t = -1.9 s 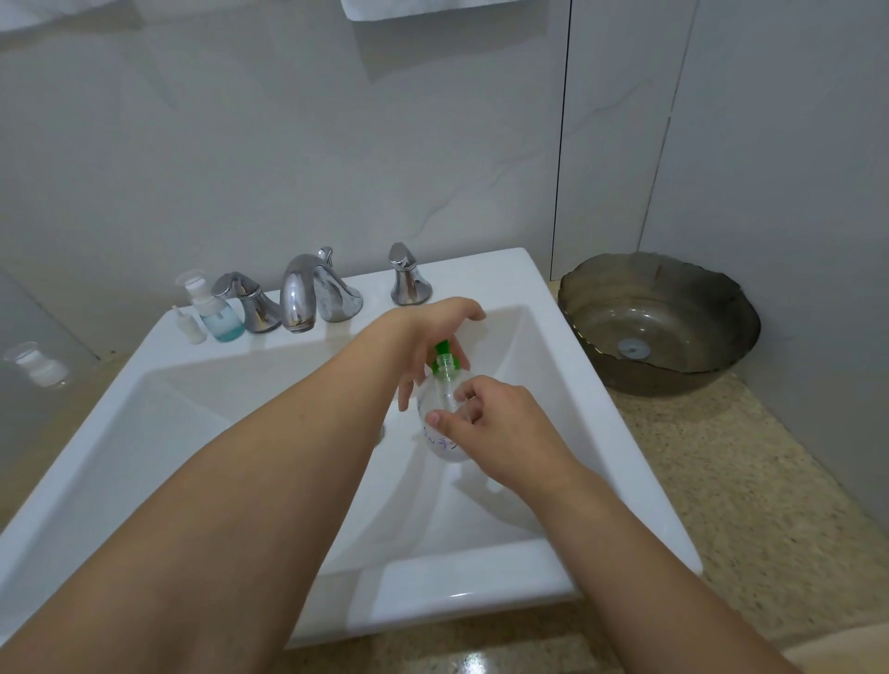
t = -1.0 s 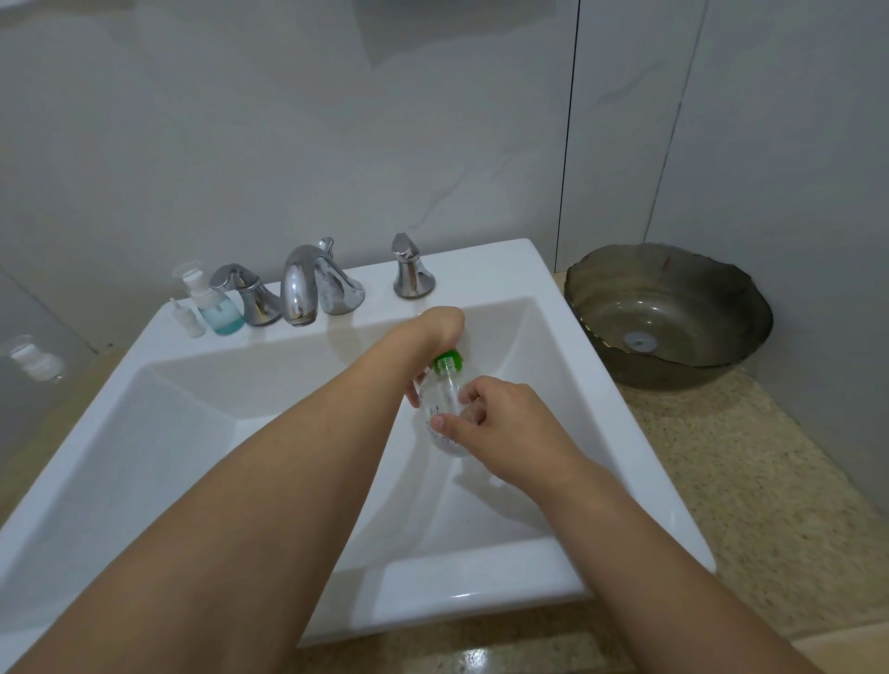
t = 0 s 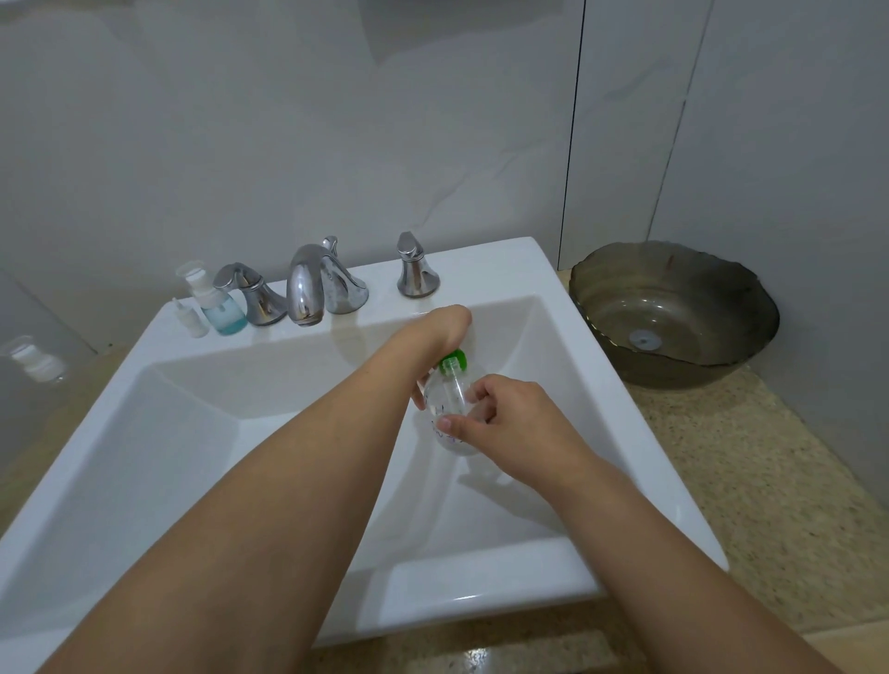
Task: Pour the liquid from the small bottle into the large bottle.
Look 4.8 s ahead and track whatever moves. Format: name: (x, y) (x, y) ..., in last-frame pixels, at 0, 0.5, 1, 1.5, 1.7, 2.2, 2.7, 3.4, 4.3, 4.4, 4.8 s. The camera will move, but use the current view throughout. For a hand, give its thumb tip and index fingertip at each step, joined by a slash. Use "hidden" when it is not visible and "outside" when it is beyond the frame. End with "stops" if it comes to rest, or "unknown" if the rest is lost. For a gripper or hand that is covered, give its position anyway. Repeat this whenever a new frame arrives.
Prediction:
left hand: (457, 324)/(458, 357) (483, 301)/(472, 368) (453, 335)/(473, 366) (475, 323)/(475, 367) (483, 323)/(474, 370) (456, 331)/(468, 355) (465, 328)/(469, 362) (448, 340)/(458, 365) (464, 321)/(466, 370) (453, 331)/(466, 369) (446, 340)/(464, 365)

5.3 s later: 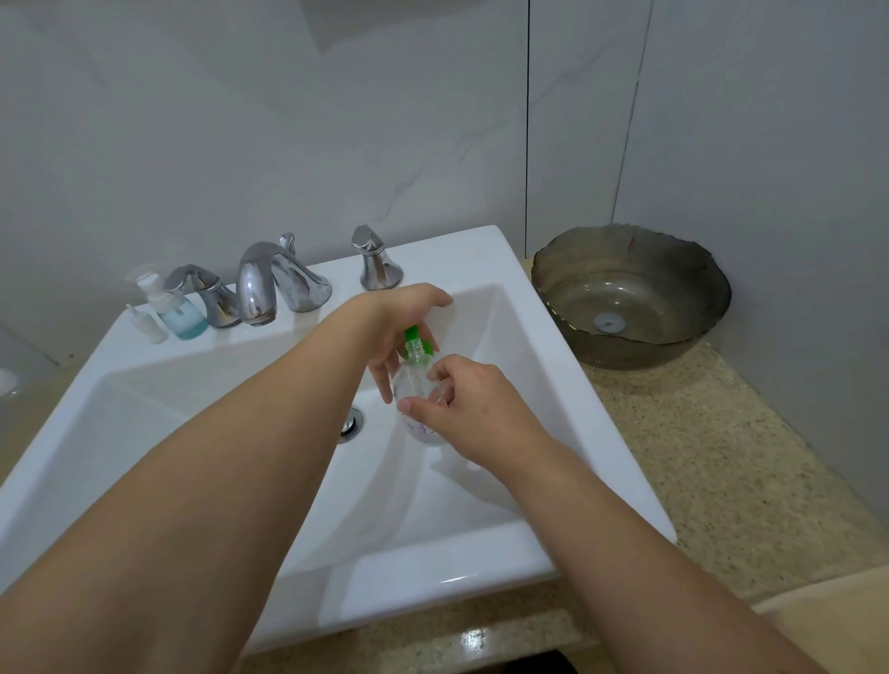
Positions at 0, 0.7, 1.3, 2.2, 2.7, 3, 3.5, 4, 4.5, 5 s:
left hand: (445, 308)/(434, 364) (416, 328)/(434, 358) (434, 317)/(436, 359) (437, 308)/(433, 355) (410, 320)/(430, 338) (412, 320)/(430, 346) (437, 301)/(430, 344) (443, 309)/(446, 350) (447, 299)/(440, 332) (439, 308)/(443, 334)
right hand: (401, 397)/(424, 381) (400, 406)/(430, 392) (400, 400)/(428, 387) (400, 398)/(424, 379) (402, 407)/(428, 389) (402, 408)/(417, 401) (399, 401)/(413, 392) (403, 407)/(421, 406) (404, 397)/(418, 384) (407, 404)/(426, 397)

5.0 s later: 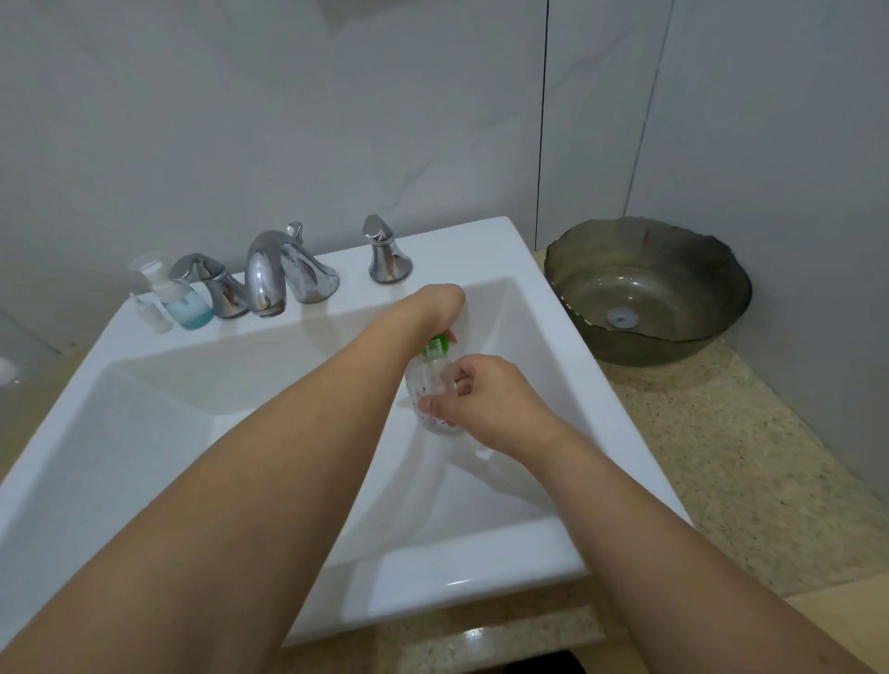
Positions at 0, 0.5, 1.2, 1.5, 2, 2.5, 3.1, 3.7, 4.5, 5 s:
small clear bottle: (438, 379) (435, 379) (435, 381) (436, 378) (436, 374) (438, 375) (443, 370) (444, 371) (456, 363) (455, 353)
left hand: (450, 302)/(453, 328) (449, 296)/(450, 326) (441, 306)/(447, 327) (449, 301)/(452, 329) (445, 299)/(452, 330) (448, 306)/(469, 347) (434, 313)/(450, 330) (436, 309)/(456, 345) (404, 329)/(418, 352) (424, 308)/(416, 340)
right hand: (418, 399)/(437, 392) (414, 399)/(430, 384) (416, 399)/(434, 390) (415, 396)/(432, 379) (409, 395)/(433, 381) (416, 395)/(437, 383) (422, 388)/(441, 377) (431, 387)/(445, 379) (447, 375)/(450, 350) (447, 366)/(450, 338)

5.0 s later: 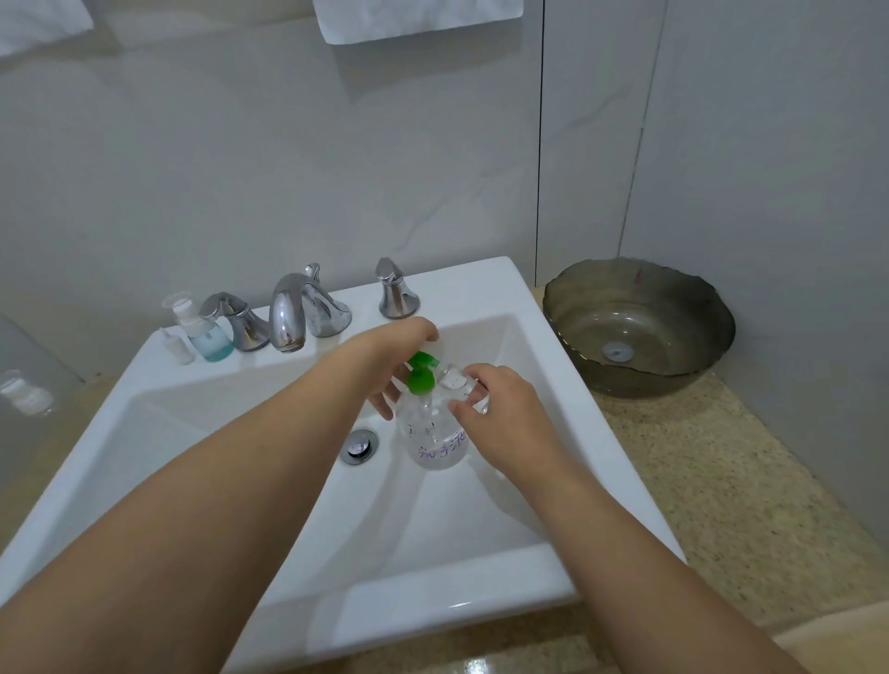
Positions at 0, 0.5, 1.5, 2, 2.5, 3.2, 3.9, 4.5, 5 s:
left hand: (431, 342)/(424, 371) (426, 350)/(429, 372) (437, 344)/(429, 376) (417, 359)/(429, 376) (434, 342)/(428, 370) (442, 341)/(425, 370) (411, 365)/(428, 379) (439, 346)/(428, 370) (420, 358)/(432, 376)
right hand: (453, 397)/(456, 371) (453, 398)/(456, 367) (450, 397)/(456, 377) (451, 403)/(459, 384) (449, 401)/(458, 387) (450, 406)/(460, 393) (450, 407)/(460, 394) (449, 404)/(459, 389) (448, 409)/(459, 400)

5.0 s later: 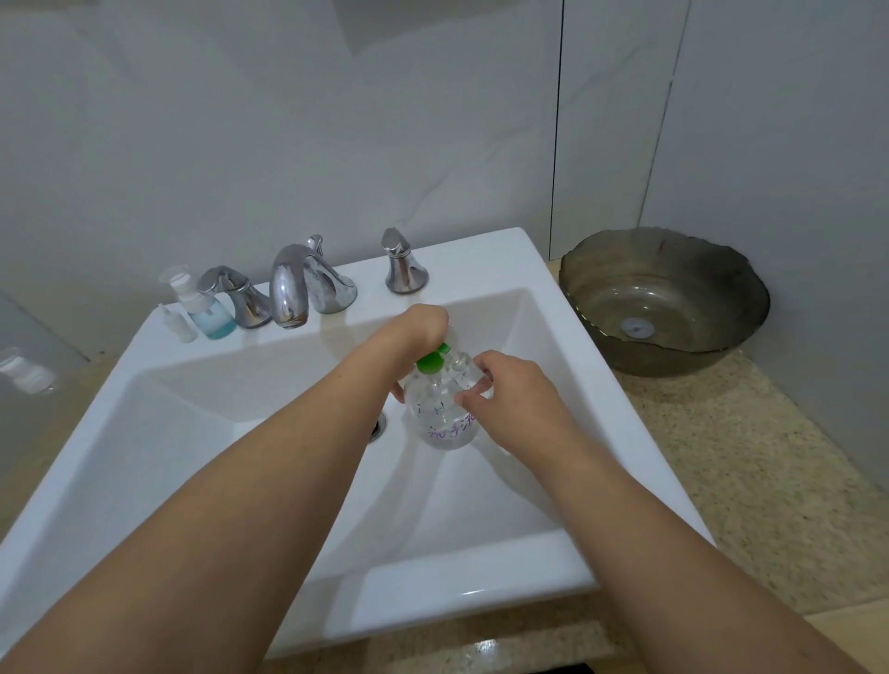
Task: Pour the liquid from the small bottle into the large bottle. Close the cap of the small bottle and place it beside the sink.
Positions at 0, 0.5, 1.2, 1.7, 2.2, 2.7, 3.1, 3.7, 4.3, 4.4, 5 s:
small clear bottle: (468, 374) (469, 374) (467, 371) (465, 374) (466, 370) (465, 375) (468, 374) (438, 394) (250, 403) (241, 391) (247, 370)
left hand: (429, 335)/(441, 354) (450, 319)/(441, 345) (461, 313)/(444, 349) (430, 336)/(446, 356) (461, 297)/(444, 342) (431, 330)/(444, 355) (430, 290)/(447, 330) (344, 359)/(357, 386) (184, 406)/(201, 411) (173, 398)/(189, 401) (173, 320)/(160, 313)
right hand: (459, 388)/(470, 378) (457, 387)/(467, 378) (457, 387)/(467, 378) (456, 390)/(468, 381) (456, 389)/(468, 378) (455, 391)/(465, 380) (461, 394)/(473, 383) (425, 414)/(439, 406) (230, 424)/(250, 413) (224, 412)/(243, 405) (236, 388)/(246, 380)

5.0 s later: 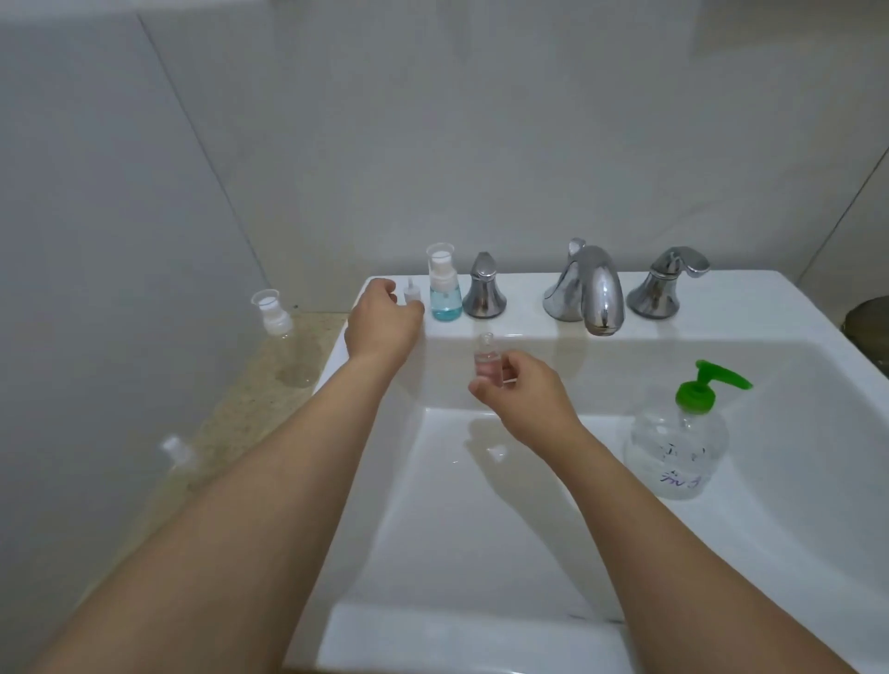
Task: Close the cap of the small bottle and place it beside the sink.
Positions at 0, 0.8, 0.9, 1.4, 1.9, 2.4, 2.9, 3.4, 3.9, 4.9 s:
small clear bottle: (489, 363) (481, 380) (479, 383) (475, 392) (471, 393) (469, 395) stops
white nozzle cap: (413, 293) (420, 327) (428, 335) (443, 359) (441, 363) (439, 366) (440, 371) stops
left hand: (414, 296)/(393, 285) (433, 327)/(426, 325) (440, 338)/(437, 339) (458, 352)/(438, 369) (448, 366)/(452, 369) (449, 370)/(451, 368) (445, 375)/(455, 373) (448, 364)/(447, 376) (448, 358)/(440, 377) (446, 372)/(445, 378)
right hand: (477, 379)/(483, 373) (473, 399)/(477, 383) (473, 401)/(476, 387) (464, 408)/(469, 393) (462, 412)/(468, 397) (461, 412)/(467, 399) stops

